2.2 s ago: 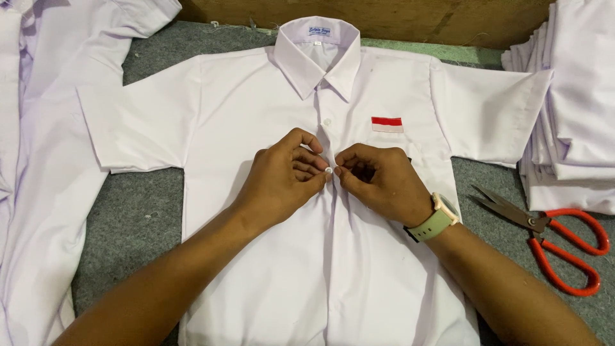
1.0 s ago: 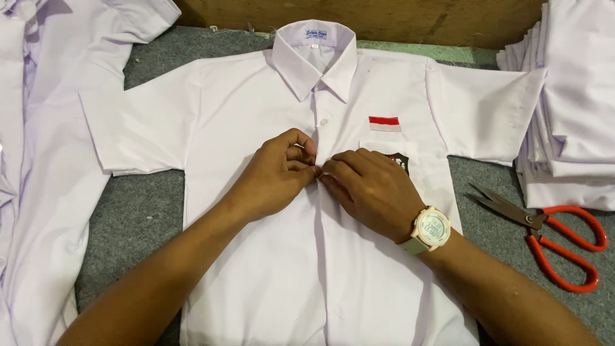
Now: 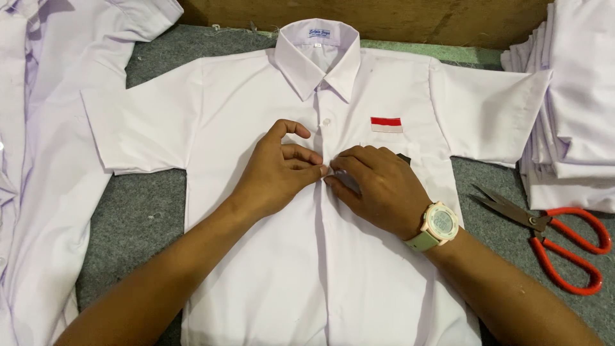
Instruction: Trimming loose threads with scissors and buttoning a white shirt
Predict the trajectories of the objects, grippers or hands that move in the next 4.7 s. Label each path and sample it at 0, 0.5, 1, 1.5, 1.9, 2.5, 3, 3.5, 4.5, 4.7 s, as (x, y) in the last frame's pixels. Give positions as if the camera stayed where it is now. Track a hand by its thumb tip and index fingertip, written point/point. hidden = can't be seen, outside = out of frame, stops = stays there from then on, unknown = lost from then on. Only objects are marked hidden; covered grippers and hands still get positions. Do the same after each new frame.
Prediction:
left hand: (322, 171)/(309, 138) (318, 173)/(304, 122) (319, 174)/(312, 124) (317, 169)/(308, 130) (314, 172)/(314, 133) (325, 176)/(331, 167) (326, 177)/(329, 171) stops
right hand: (334, 180)/(336, 170) (336, 180)/(335, 169) (339, 174)/(337, 169) (336, 178)/(337, 171) (335, 176)/(341, 174) (346, 170)/(343, 171) (345, 166)/(339, 172) (351, 174)/(337, 173) (344, 174)/(336, 174) (344, 172)/(336, 172)

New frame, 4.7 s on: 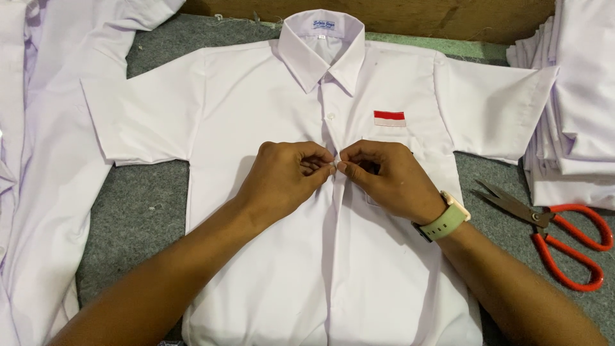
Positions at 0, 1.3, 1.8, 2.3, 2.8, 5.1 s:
left hand: (330, 168)/(331, 165) (318, 166)/(311, 140) (320, 166)/(311, 140) (331, 191)/(321, 156) (331, 244)/(354, 240) unknown
right hand: (346, 165)/(338, 165) (334, 176)/(336, 165) (340, 169)/(335, 165) (346, 164)/(337, 162) (321, 80)/(331, 56) (312, 62)/(329, 57)

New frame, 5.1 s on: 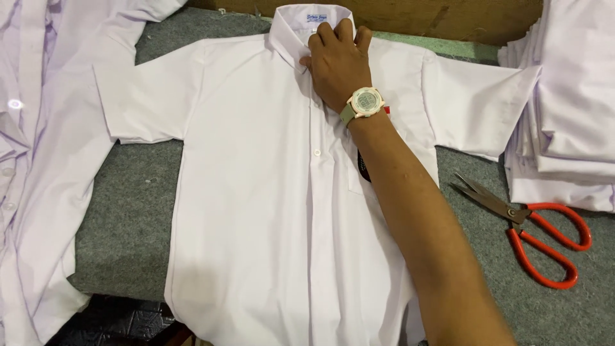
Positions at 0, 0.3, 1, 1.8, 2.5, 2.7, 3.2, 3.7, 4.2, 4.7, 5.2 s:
right hand: (305, 55)/(321, 51) (302, 53)/(317, 38) (306, 201)/(328, 202) (331, 199)/(336, 200) (326, 198)/(323, 199) (332, 200)/(324, 200) (323, 202)/(320, 196) (322, 204)/(321, 196) (368, 193)/(362, 176) (549, 250)/(538, 217) (529, 282)/(546, 228)

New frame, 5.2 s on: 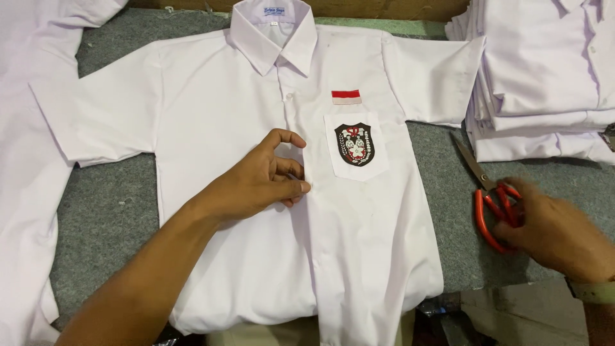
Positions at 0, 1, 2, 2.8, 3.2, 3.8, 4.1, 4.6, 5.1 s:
white short-sleeved shirt with flag patch and pocket emblem: (302, 161) (298, 154) stops
red-handled scissors: (485, 182) (385, 154) (377, 155) (376, 158) (373, 158) (375, 156) (371, 158) stops
left hand: (307, 187)/(305, 154) (304, 184)/(307, 150) (307, 187)/(307, 143) (307, 188)/(309, 138) (306, 185)/(311, 138) (308, 185)/(308, 138) (311, 186)/(301, 142) (313, 187)/(309, 176) (313, 188)/(311, 178)
right hand: (502, 231)/(508, 181) (398, 156)/(395, 126) (390, 159)/(388, 127) (390, 160)/(386, 130) (384, 162)/(381, 131) (390, 162)/(386, 129) (389, 172)/(383, 136) stops

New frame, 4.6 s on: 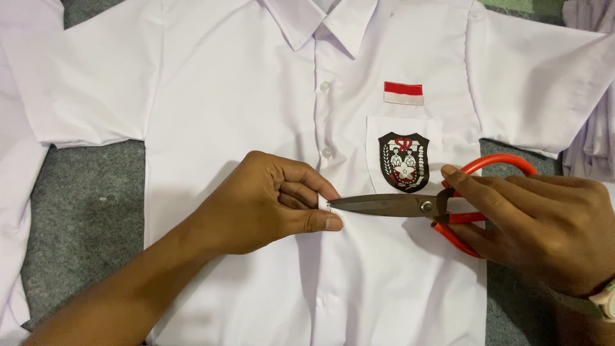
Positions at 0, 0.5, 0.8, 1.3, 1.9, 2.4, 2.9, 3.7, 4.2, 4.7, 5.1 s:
red-handled scissors: (429, 206) (426, 208) (426, 208) (427, 207) (426, 206) (425, 206) (427, 206) (427, 201) (427, 205) (446, 201) (442, 204)
left hand: (339, 227)/(337, 206) (339, 229)/(338, 208) (340, 227)/(343, 206) (338, 226)/(342, 203) (332, 219)/(336, 203) (334, 221)/(336, 204) (335, 224)/(335, 201) (332, 209)/(336, 202) (333, 212)/(340, 201) (323, 208)/(324, 197) (318, 210)/(322, 213)
right hand: (445, 213)/(447, 170) (444, 217)/(445, 170) (443, 222)/(444, 174) (447, 218)/(443, 173) (442, 216)/(447, 170) (440, 218)/(446, 173) (443, 214)/(448, 173) (433, 205)/(455, 172) (438, 208)/(451, 174) (450, 218)/(470, 168) (441, 219)/(464, 174)

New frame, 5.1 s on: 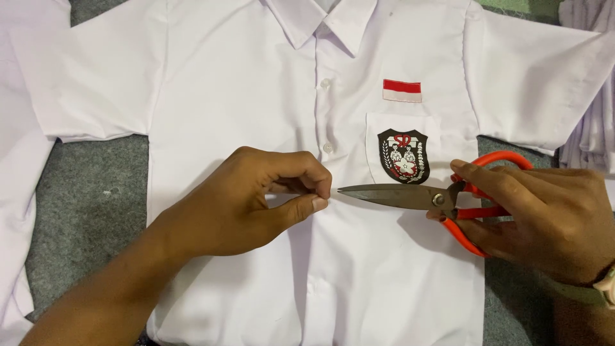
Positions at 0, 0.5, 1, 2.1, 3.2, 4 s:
red-handled scissors: (440, 199) (438, 208) (436, 207) (433, 208) stops
left hand: (319, 202)/(323, 205) (321, 207)/(321, 204) (325, 205)/(333, 190) (329, 210)/(319, 178) (324, 212)/(320, 195) (324, 211)/(326, 178)
right hand: (440, 214)/(462, 170) (442, 219)/(454, 173) (443, 220)/(452, 173) stops

